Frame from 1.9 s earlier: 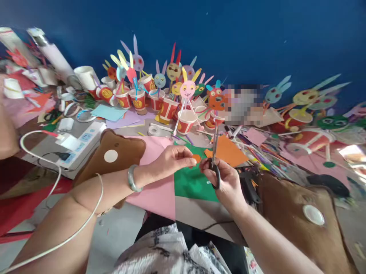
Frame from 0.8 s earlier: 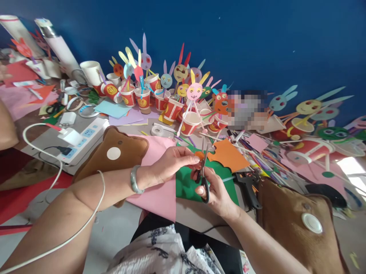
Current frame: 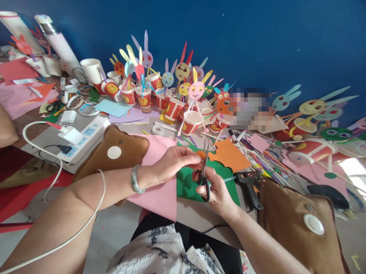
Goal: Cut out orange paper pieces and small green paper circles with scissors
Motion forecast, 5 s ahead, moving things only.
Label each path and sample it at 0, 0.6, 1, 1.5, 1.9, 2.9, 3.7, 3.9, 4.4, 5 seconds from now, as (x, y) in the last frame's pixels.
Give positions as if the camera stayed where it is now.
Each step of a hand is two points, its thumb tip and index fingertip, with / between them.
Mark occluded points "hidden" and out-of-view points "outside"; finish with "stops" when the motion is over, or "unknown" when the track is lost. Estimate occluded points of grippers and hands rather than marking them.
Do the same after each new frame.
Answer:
left hand: (206, 157)/(198, 162) (205, 157)/(197, 162) (203, 158)/(197, 161) (203, 158)/(196, 161) (201, 158)/(196, 161) (200, 157)/(193, 159) (200, 155)/(192, 157) (200, 154)/(192, 157) stops
right hand: (198, 188)/(195, 181) (200, 188)/(196, 183) (202, 189)/(198, 183) (202, 189)/(200, 184) stops

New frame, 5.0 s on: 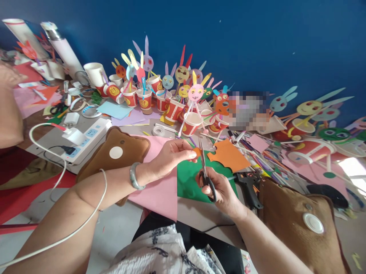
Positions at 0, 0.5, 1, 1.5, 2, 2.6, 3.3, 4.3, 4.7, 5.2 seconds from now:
black-handled scissors: (205, 171) (204, 171) (204, 171) (262, 165) (304, 193) (281, 188) (258, 159) (217, 159) (218, 164) (207, 168)
small orange paper piece: (197, 152) (196, 151) (196, 150) (194, 149) (199, 149) (207, 154) (207, 155) (207, 166) (203, 148) (204, 153)
brown plush hot water bag: (303, 231) (303, 231) (303, 231) (303, 231) (303, 231) (287, 248) (298, 238) stops
left hand: (197, 152)/(193, 154) (196, 151)/(193, 153) (196, 151)/(192, 153) (195, 149)/(190, 151) (198, 150)/(195, 153) (205, 154)/(201, 154) (209, 156)/(204, 158) (209, 171)/(202, 170) (205, 149)/(198, 151) (207, 153)/(200, 156)
right hand: (204, 187)/(201, 186) (203, 187)/(201, 186) (201, 187)/(202, 186) (243, 181)/(236, 177) (284, 185)/(289, 186) (273, 193)/(288, 202) (240, 158)/(240, 163) (205, 167)/(208, 169) (210, 175)/(206, 170) (204, 187)/(199, 179)

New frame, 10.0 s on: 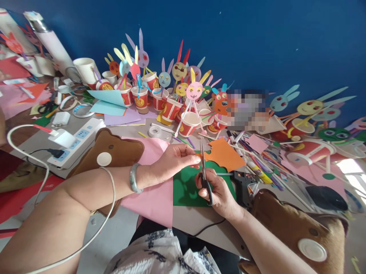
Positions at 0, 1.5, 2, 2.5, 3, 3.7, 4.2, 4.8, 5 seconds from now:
left hand: (202, 159)/(196, 160) (201, 156)/(194, 157) (200, 155)/(193, 156) (200, 148)/(194, 157) (201, 157)/(196, 159) (200, 158)/(195, 159) (200, 157)/(194, 158) (198, 152)/(193, 157) (196, 144)/(194, 156)

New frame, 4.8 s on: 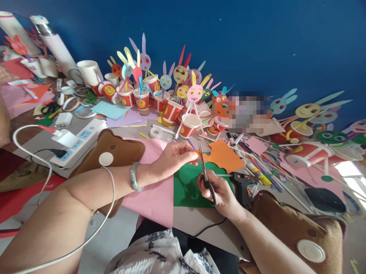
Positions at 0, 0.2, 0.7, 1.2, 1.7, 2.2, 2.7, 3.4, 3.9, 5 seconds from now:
left hand: (199, 153)/(194, 158) (196, 145)/(194, 157) (201, 159)/(197, 160) (201, 159)/(196, 161) (200, 159)/(194, 160) (200, 158)/(193, 159) (198, 157)/(192, 158) (201, 157)/(195, 159) (201, 160)/(195, 161) (199, 157)/(192, 158)

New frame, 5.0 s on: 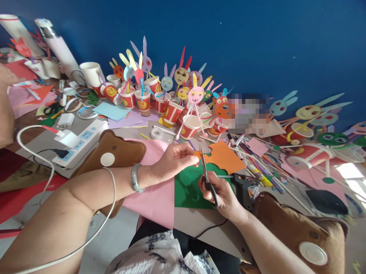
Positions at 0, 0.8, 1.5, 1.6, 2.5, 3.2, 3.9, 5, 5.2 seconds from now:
left hand: (200, 158)/(193, 160) (203, 158)/(197, 160) (204, 160)/(198, 164) (205, 161)/(198, 164) (201, 159)/(195, 162) (198, 157)/(193, 160) (198, 144)/(195, 156) (199, 155)/(193, 156) (198, 155)/(193, 156)

